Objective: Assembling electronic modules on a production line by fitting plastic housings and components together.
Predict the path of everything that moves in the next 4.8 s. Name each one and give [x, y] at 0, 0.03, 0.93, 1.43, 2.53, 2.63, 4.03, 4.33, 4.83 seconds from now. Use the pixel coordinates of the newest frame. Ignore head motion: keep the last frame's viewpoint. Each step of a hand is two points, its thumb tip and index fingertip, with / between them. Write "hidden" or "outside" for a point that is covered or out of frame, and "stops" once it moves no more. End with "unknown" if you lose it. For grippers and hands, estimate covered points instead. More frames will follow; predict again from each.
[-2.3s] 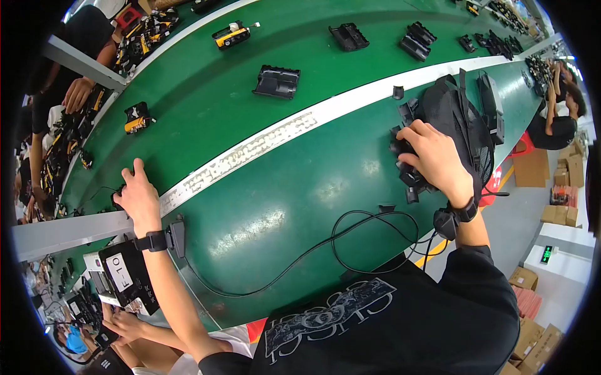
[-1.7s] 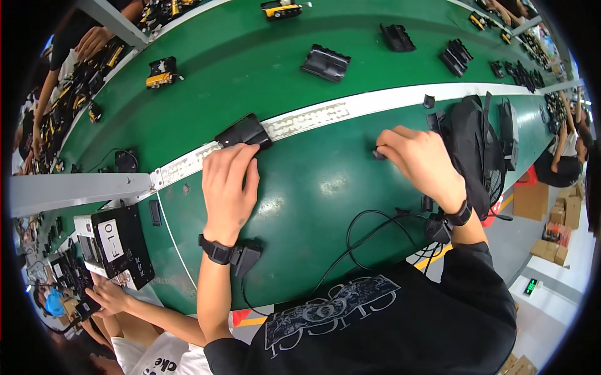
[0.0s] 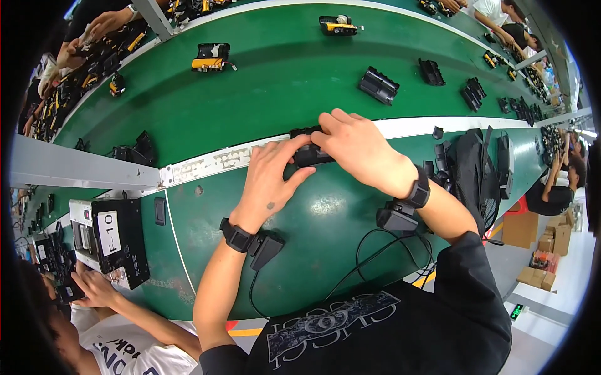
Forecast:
black plastic housing shell: [311, 147] [311, 147] [323, 149] [325, 152] [307, 144] [315, 117] [379, 93] stops
black plastic housing shell: [143, 148] [143, 148] [143, 148] [143, 148] [143, 148] [143, 148] [245, 159] [257, 158] [258, 174]
small black plastic cover: hidden hidden hidden hidden hidden hidden [410, 206] [410, 207] [396, 186]
left hand: [312, 173]/[308, 137] [312, 173]/[308, 137] [317, 175]/[321, 149] [315, 175]/[323, 151] [298, 169]/[299, 142] [265, 143]/[256, 114] [232, 151]/[229, 147] [246, 156]/[253, 146] [240, 175]/[246, 166]
right hand: [329, 149]/[327, 141] [328, 149]/[326, 141] [334, 153]/[332, 143] [331, 153]/[330, 145] [326, 141]/[325, 135] [329, 124]/[329, 115] [409, 201]/[416, 190] [408, 214]/[414, 201] [397, 197]/[406, 189]

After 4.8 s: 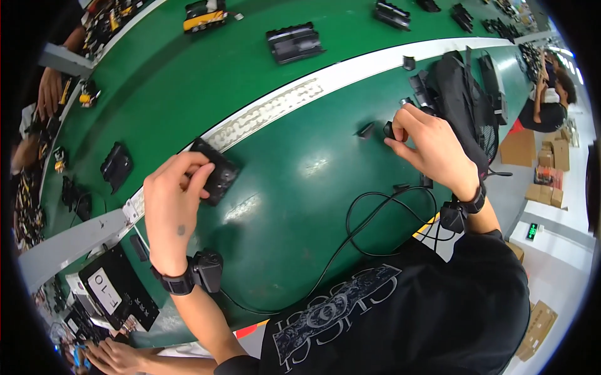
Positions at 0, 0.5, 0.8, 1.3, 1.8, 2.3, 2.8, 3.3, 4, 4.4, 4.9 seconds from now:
black plastic housing shell: [211, 172] [211, 181] [206, 183] [201, 186] [207, 186] [217, 88] [308, 24] stops
black plastic housing shell: [116, 166] [116, 166] [116, 166] [116, 166] [116, 166] [116, 166] [253, 121] [280, 136] [260, 137] [239, 91] [272, 51]
black plastic housing shell: hidden hidden hidden hidden hidden hidden hidden [97, 195] [97, 195] [97, 195] [82, 145]
small black plastic cover: [389, 130] [312, 138] [303, 132] [263, 152] hidden hidden hidden hidden hidden hidden hidden
small black plastic cover: [365, 130] hidden hidden hidden hidden hidden [368, 135] [301, 142] hidden hidden hidden
left hand: [201, 174]/[204, 161] [217, 174]/[213, 163] [237, 165]/[225, 165] [241, 165]/[226, 168] [243, 166]/[227, 167] [160, 153]/[153, 135] [255, 153]/[249, 143] [285, 167]/[279, 157] [282, 161]/[277, 154] [193, 123]/[171, 96] [97, 156]/[85, 137]
right hand: [394, 143]/[402, 131] [321, 133]/[320, 125] [313, 129]/[311, 121] [274, 151]/[270, 143] [279, 152]/[265, 145] [285, 71]/[283, 62] [369, 134]/[367, 116] [308, 141]/[309, 132] [294, 122]/[286, 117] [255, 90]/[252, 81] [395, 115]/[397, 99]

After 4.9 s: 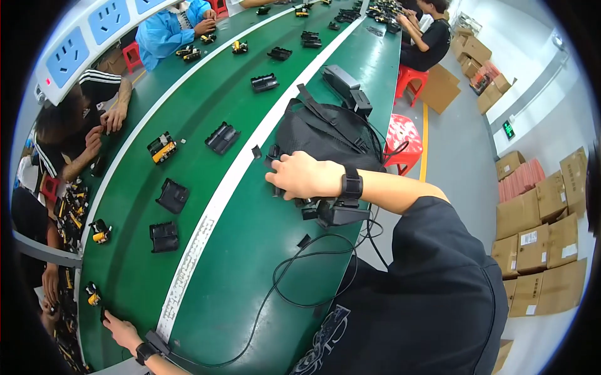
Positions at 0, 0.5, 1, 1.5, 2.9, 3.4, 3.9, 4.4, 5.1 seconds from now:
black plastic housing shell: [105, 316] [184, 278] [200, 288] [214, 298] [220, 295] [221, 296] [222, 295] [180, 223] [180, 223]
black plastic housing shell: [111, 324] [111, 324] [111, 324] [111, 324] [111, 324] [111, 324] [111, 324] [111, 324] [189, 278]
small black plastic cover: hidden hidden [243, 237] [243, 251] [235, 278] [235, 282] hidden hidden hidden
left hand: [120, 322]/[104, 311] [202, 290]/[186, 276] [227, 289]/[210, 283] [226, 300]/[217, 293] [235, 289]/[229, 286] [235, 288]/[229, 286] [231, 287]/[225, 285] [140, 290]/[124, 280] [202, 294]/[198, 290]
right hand: [285, 192]/[278, 181] [256, 224]/[257, 214] [254, 237]/[236, 236] [252, 251]/[237, 245] [245, 272]/[237, 272] [239, 272]/[232, 273] [238, 273]/[231, 271] [237, 198]/[232, 187] [276, 200]/[276, 189]

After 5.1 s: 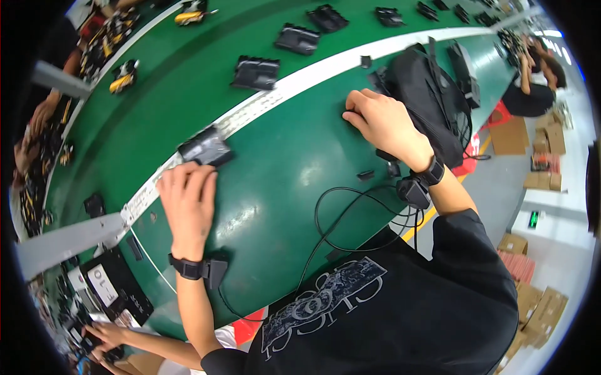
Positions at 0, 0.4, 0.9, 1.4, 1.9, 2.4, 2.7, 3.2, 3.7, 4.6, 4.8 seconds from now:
black plastic housing shell: [207, 149] [201, 171] [187, 194] [193, 185] [198, 179] [201, 178] [199, 125] [252, 54] stops
black plastic housing shell: [94, 204] [94, 204] [94, 204] [94, 204] [94, 204] [94, 204] [94, 204] hidden hidden [217, 168] [214, 169]
small black plastic cover: hidden [286, 136] [282, 137] [237, 168] [237, 166] hidden hidden hidden hidden hidden hidden
left hand: [207, 174]/[205, 168] [232, 189]/[226, 180] [248, 190]/[240, 181] [248, 191]/[235, 177] [247, 189]/[234, 171] [236, 187]/[220, 165] [180, 146]/[159, 129] [106, 193]/[103, 188] [98, 165]/[87, 146] [224, 188]/[216, 174] [214, 183]/[205, 169]
right hand: [347, 117]/[353, 106] [298, 140]/[292, 131] [296, 138]/[294, 126] [259, 168]/[257, 160] [259, 160]/[256, 151] [245, 157]/[239, 150] [234, 111]/[227, 103] [379, 135]/[374, 115] [376, 135]/[372, 116] [386, 135]/[388, 125] [386, 140]/[387, 130]

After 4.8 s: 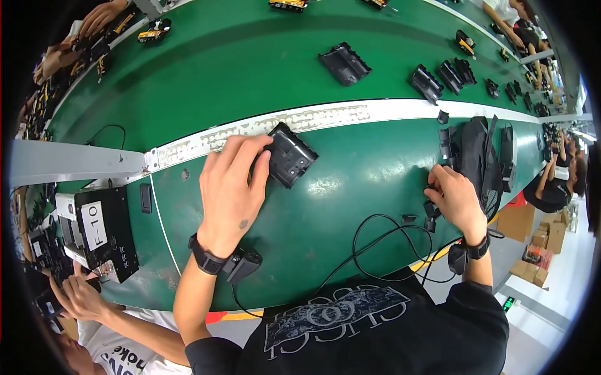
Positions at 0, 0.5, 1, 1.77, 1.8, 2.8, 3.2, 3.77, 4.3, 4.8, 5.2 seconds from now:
black plastic housing shell: [290, 155] [282, 161] [316, 168] [325, 171] [324, 171] [330, 172] [382, 81] stops
black plastic housing shell: hidden hidden hidden hidden hidden [109, 132] [109, 132] [109, 132] [107, 141] [301, 157] [296, 164]
small black plastic cover: hidden [428, 204] [427, 204] [381, 153] [374, 151] hidden hidden hidden hidden hidden hidden
small black plastic cover: hidden hidden hidden hidden hidden hidden hidden [420, 214] [424, 205] [404, 182] [375, 179]
left hand: [270, 165]/[267, 147] [260, 171]/[256, 158] [287, 188]/[284, 165] [312, 194]/[304, 165] [312, 194]/[305, 165] [306, 182]/[301, 147] [282, 164]/[272, 128] [219, 123]/[211, 93] [130, 125]/[124, 122] [298, 158]/[274, 133] [288, 194]/[284, 162]
right hand: [432, 191]/[437, 183] [442, 197]/[449, 191] [427, 212]/[435, 209] [386, 157]/[387, 147] [382, 158]/[384, 148] [342, 163]/[337, 155] [417, 140]/[424, 121] [407, 215]/[414, 197] [417, 202]/[422, 196] [407, 186]/[410, 181] [381, 179]/[386, 174]

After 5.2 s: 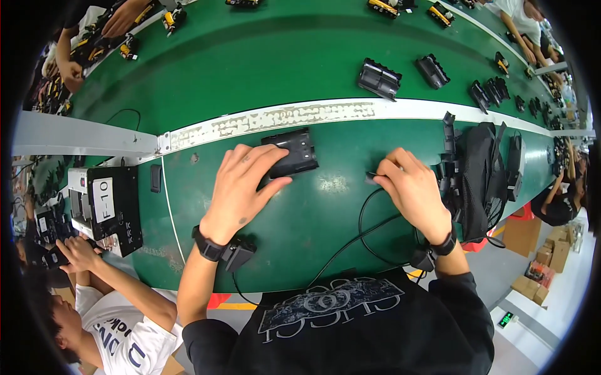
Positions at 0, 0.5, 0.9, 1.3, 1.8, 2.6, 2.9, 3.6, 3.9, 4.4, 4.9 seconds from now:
black plastic housing shell: [289, 153] [288, 163] [296, 161] [340, 136] [390, 75] stops
small black plastic cover: [372, 175] [313, 160] hidden hidden hidden hidden hidden hidden hidden hidden hidden
small black plastic cover: hidden hidden hidden hidden hidden [446, 174] [468, 173] [330, 172] [322, 170] [308, 169] [295, 167]
left hand: [286, 184]/[284, 153] [299, 188]/[303, 159] [298, 184]/[306, 158] [279, 172]/[282, 142] [271, 173]/[280, 145] [291, 178]/[295, 154] [297, 175]/[300, 149] [321, 164]/[320, 131] [321, 171]/[321, 136] [323, 185]/[321, 138] [304, 165]/[287, 158]
right hand: [378, 176]/[383, 171] [322, 162]/[324, 156] [321, 159]/[319, 152] [341, 133]/[337, 119] [431, 197]/[453, 163] [449, 176]/[451, 173] [460, 158]/[461, 158] [305, 169]/[305, 160] [303, 175]/[299, 163] [307, 171]/[304, 162] [314, 166]/[310, 160]

